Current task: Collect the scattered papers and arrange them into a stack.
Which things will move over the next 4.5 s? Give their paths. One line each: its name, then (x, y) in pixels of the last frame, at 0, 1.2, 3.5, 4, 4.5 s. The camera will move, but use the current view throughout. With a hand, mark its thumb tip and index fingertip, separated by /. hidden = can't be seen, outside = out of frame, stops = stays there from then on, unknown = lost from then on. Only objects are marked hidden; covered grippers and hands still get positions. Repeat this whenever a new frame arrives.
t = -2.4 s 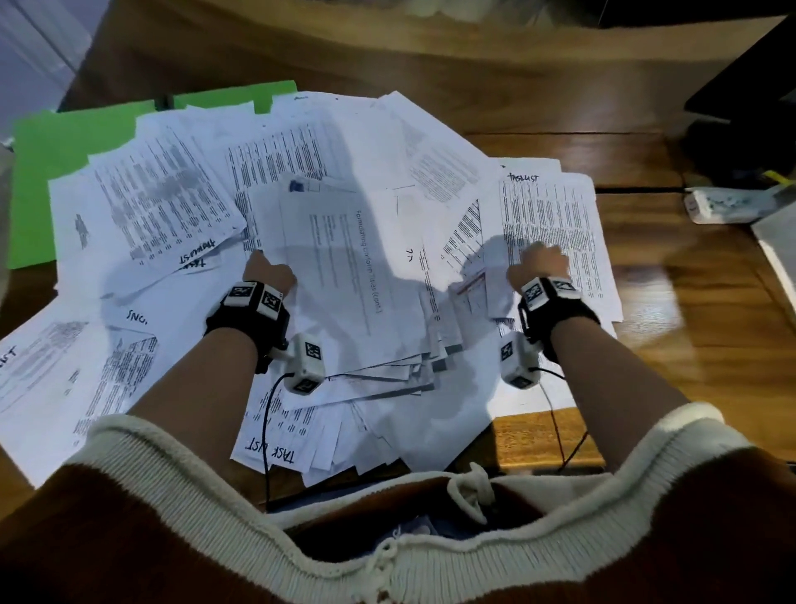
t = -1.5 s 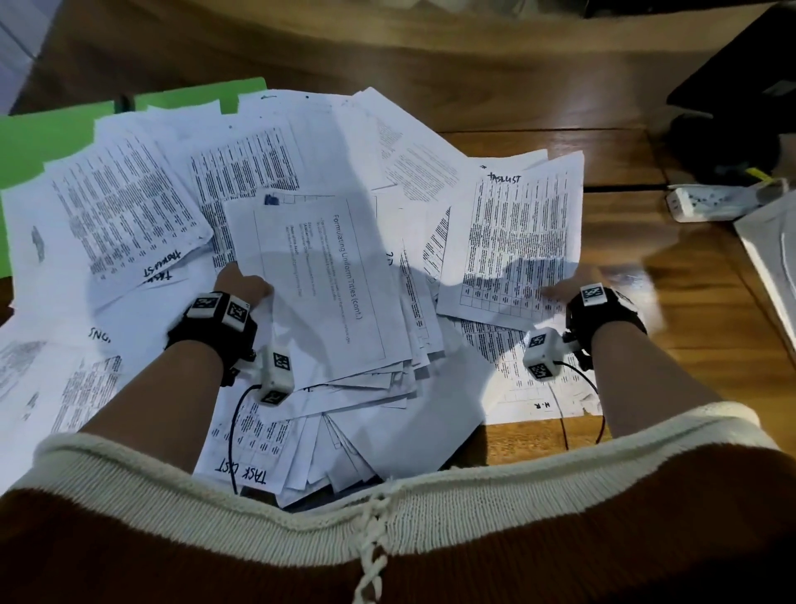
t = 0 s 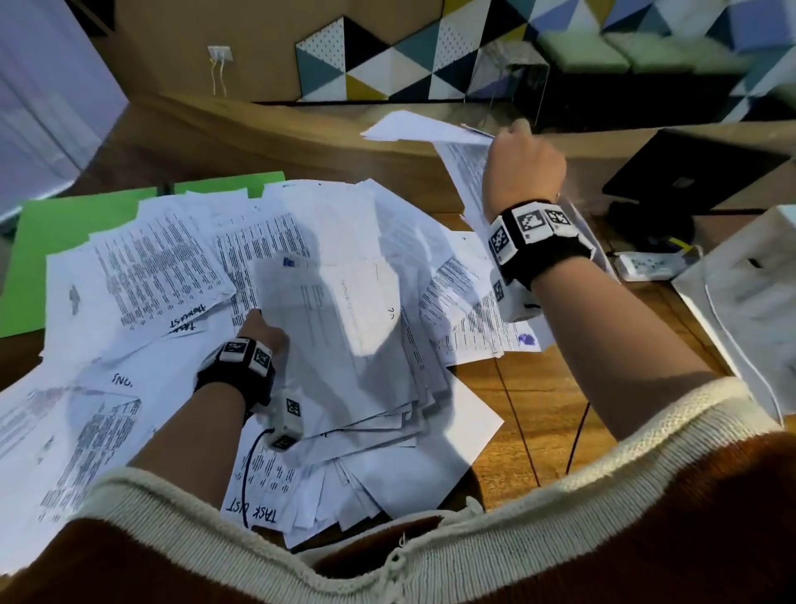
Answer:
thick stack of printed papers: (342, 349) (334, 368) (343, 337) (348, 339) (350, 348)
bunch of task list and HR sheets: (479, 181) (384, 259) (345, 321) (350, 322) (350, 333)
small bunch of task list sheets: (460, 299) (460, 299) (439, 253) (489, 219) (480, 228)
left hand: (278, 339)/(266, 328) (274, 304)/(262, 317) (288, 331)/(272, 330) (294, 342)/(277, 330) (294, 348)/(264, 342)
right hand: (510, 149)/(509, 137) (445, 286)/(441, 294) (429, 285)/(440, 291) (541, 264)/(537, 256) (505, 304)/(501, 304)

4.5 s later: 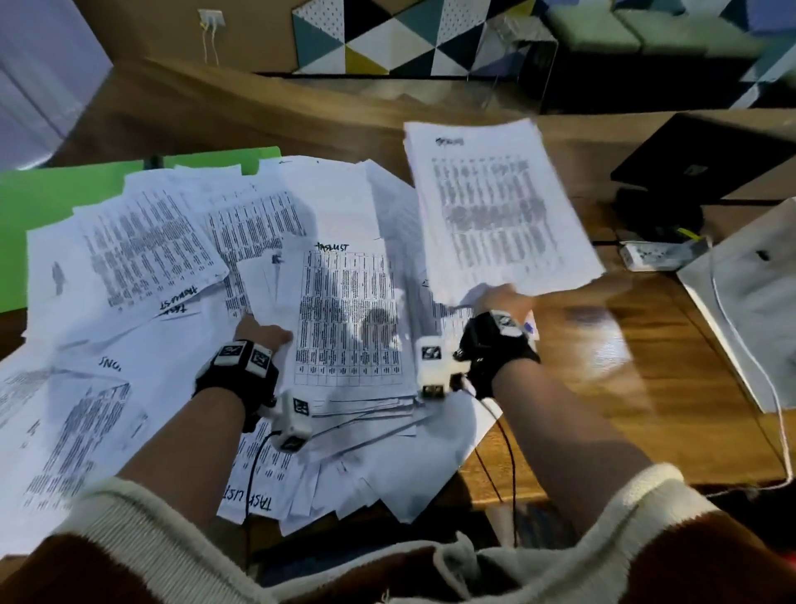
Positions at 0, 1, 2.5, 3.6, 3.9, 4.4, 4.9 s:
thick stack of printed papers: (348, 334) (353, 336) (345, 336) (327, 338) (330, 343) (336, 328) (346, 295)
small bunch of task list sheets: (495, 212) (370, 303) (338, 330) (303, 318) (295, 322) hidden hidden
task list sheet with blue stamp: (454, 311) (454, 311) (472, 251) (354, 300) (354, 288) (323, 305) (340, 310)
left hand: (291, 333)/(259, 325) (299, 318)/(256, 328) (291, 324)/(258, 300) (281, 300)/(275, 320) (290, 331)/(264, 330) (305, 312)/(283, 312) (320, 292)/(310, 286)
right hand: (511, 292)/(506, 292) (423, 329)/(438, 305) (489, 286)/(489, 289) (403, 345)/(419, 331) (427, 314)/(427, 312) (391, 328)/(406, 318) (408, 280)/(417, 264)

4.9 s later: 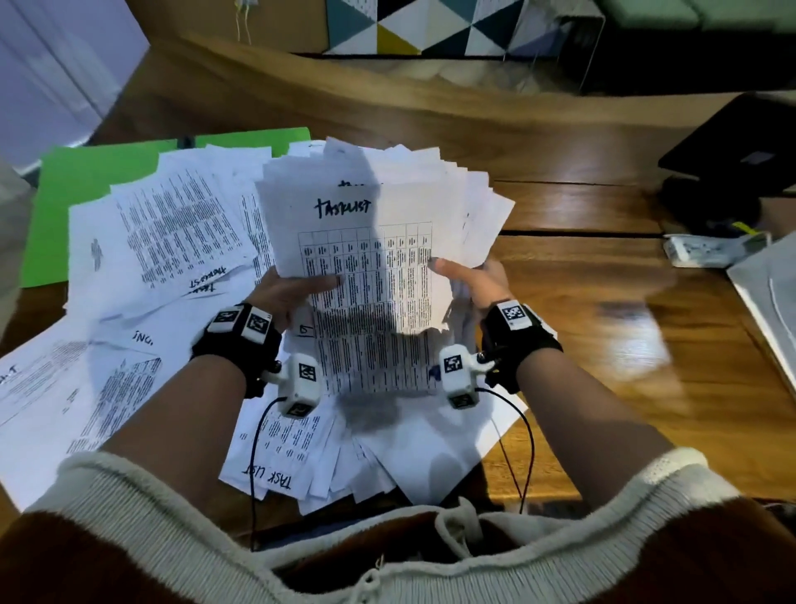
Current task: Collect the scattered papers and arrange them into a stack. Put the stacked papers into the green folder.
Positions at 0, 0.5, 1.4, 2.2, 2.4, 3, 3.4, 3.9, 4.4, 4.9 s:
thick stack of printed papers: (371, 280) (375, 199) (384, 251) (390, 246) (386, 240) (380, 233) (405, 213) (502, 285) (519, 296) (525, 293)
task list sheet with blue stamp: (371, 293) (371, 219) (378, 267) (383, 259) (378, 253) (377, 246) (404, 225) (501, 291) (521, 299) (527, 299)
left hand: (345, 276)/(334, 269) (340, 208)/(305, 176) (387, 197)/(362, 146) (383, 200)/(368, 163) (338, 168)/(316, 154) (344, 244)/(313, 206) (338, 245)/(331, 233) (464, 290)/(445, 254) (443, 301)/(438, 279) (276, 329)/(260, 283)
right hand: (434, 267)/(445, 251) (445, 210)/(471, 173) (430, 250)/(447, 214) (428, 233)/(442, 210) (435, 226)/(445, 208) (424, 253)/(444, 210) (456, 271)/(457, 262) (550, 300)/(563, 294) (572, 307)/(600, 285) (434, 311)/(451, 292)

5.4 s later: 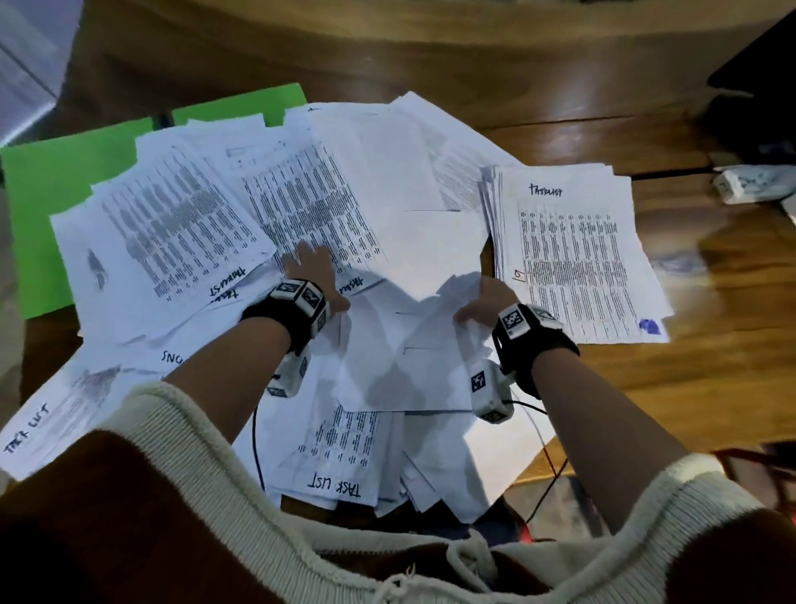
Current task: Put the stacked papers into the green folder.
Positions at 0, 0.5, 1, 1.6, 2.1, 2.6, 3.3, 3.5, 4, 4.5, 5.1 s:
task list sheet with dense table: (308, 218) (308, 218) (308, 218) (300, 204) (322, 231) (364, 242) (383, 263) (376, 271) stops
task list sheets marked IT: (180, 227) (180, 227) (180, 227) (180, 227) (180, 227) (197, 240) (190, 255) (190, 255) (190, 247) (218, 170) (359, 254)
face-down white sheet: (410, 318) (407, 305) (424, 282) (427, 245) (427, 245) (427, 245) (427, 245) (427, 245) (427, 245) (426, 269) (435, 277)
left hand: (346, 304)/(319, 248) (374, 284)/(356, 231) (373, 309)/(351, 242) (330, 279)/(322, 265) (176, 310)/(157, 289) (193, 306)/(185, 295) (338, 300)/(312, 278) (319, 287)/(289, 297) (181, 324)/(179, 281) (167, 189)/(151, 167) (301, 275)/(283, 258)
right hand: (458, 322)/(466, 304) (475, 308)/(479, 290) (503, 256)/(499, 252) (364, 235)/(392, 250) (396, 256)/(401, 249) (437, 277)/(434, 278) (456, 267)/(450, 292) (432, 295)/(457, 290) (451, 279)/(510, 258) (483, 289)/(488, 283) (491, 269)/(481, 270)

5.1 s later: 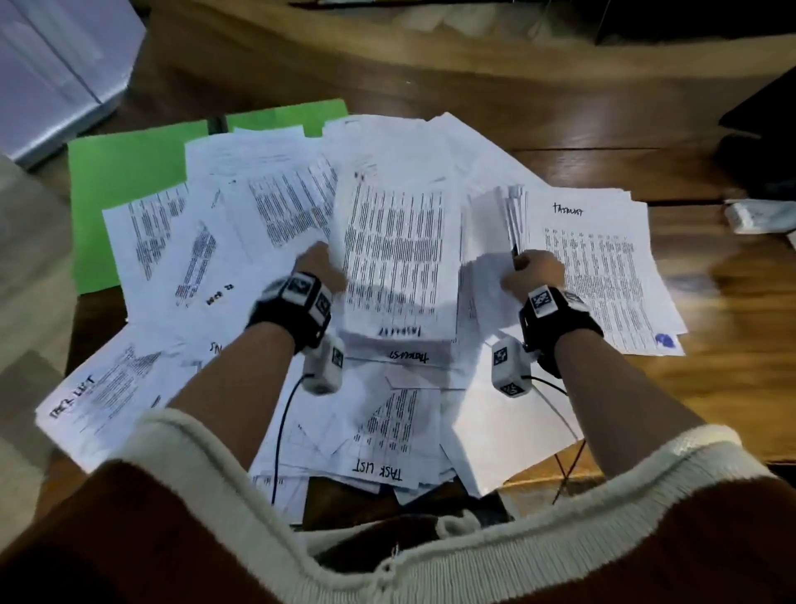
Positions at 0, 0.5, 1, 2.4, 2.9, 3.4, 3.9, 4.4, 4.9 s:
task list sheets marked IT: (396, 255) (404, 279) (400, 278) (371, 216) (379, 226) (398, 213) (422, 169) (419, 212) (445, 85)
face-down white sheet: (488, 268) (510, 254) (561, 115) (396, 298) (404, 303) (433, 302) (471, 284) (445, 329) (445, 244)
loose bundle of white papers: hidden hidden hidden (393, 290) (402, 293) (419, 280) (445, 240) (435, 297) (431, 191)
left hand: (342, 270)/(324, 254) (371, 309)/(333, 286) (350, 280)/(329, 279) (301, 247)/(294, 259) (375, 272)/(345, 276) (333, 304)/(314, 280) (380, 250)/(369, 265) (391, 300)/(376, 288) (370, 226)/(367, 197)
right hand: (518, 277)/(509, 277) (549, 259)/(547, 245) (612, 157)/(624, 127) (462, 275)/(472, 263) (458, 285)/(459, 270) (495, 251)/(486, 236) (540, 232)/(525, 225) (496, 280)/(485, 268) (517, 217)/(521, 201)

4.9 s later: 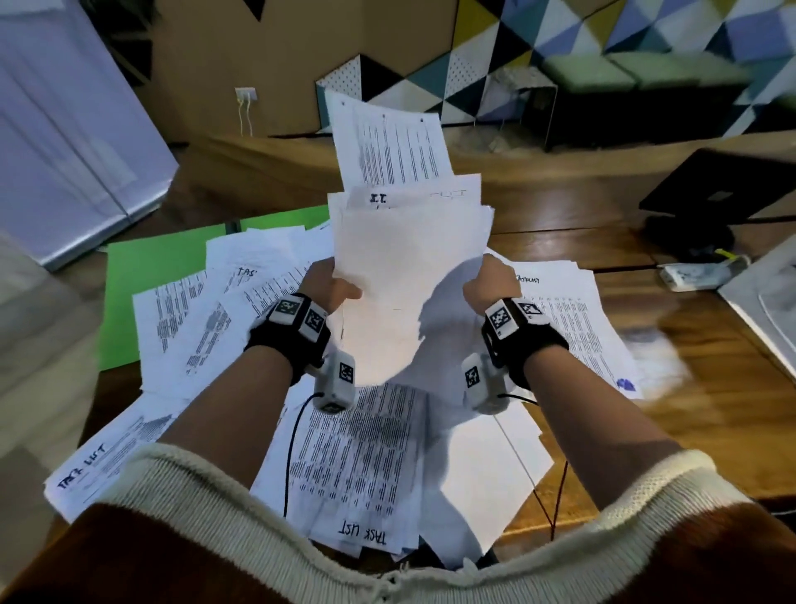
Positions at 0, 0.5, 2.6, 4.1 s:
face-down white sheet: (408, 299) (399, 312) (369, 372) hidden
loose bundle of white papers: (405, 268) (401, 293) (368, 360) (404, 186)
white sheet with faint text: hidden hidden (459, 220) (400, 214)
left hand: (358, 297)/(356, 275) (360, 283)/(346, 253) (318, 356)/(299, 354) (338, 236)/(304, 216)
right hand: (475, 284)/(478, 272) (457, 303)/(465, 281) (506, 233)/(504, 213) (438, 236)/(459, 213)

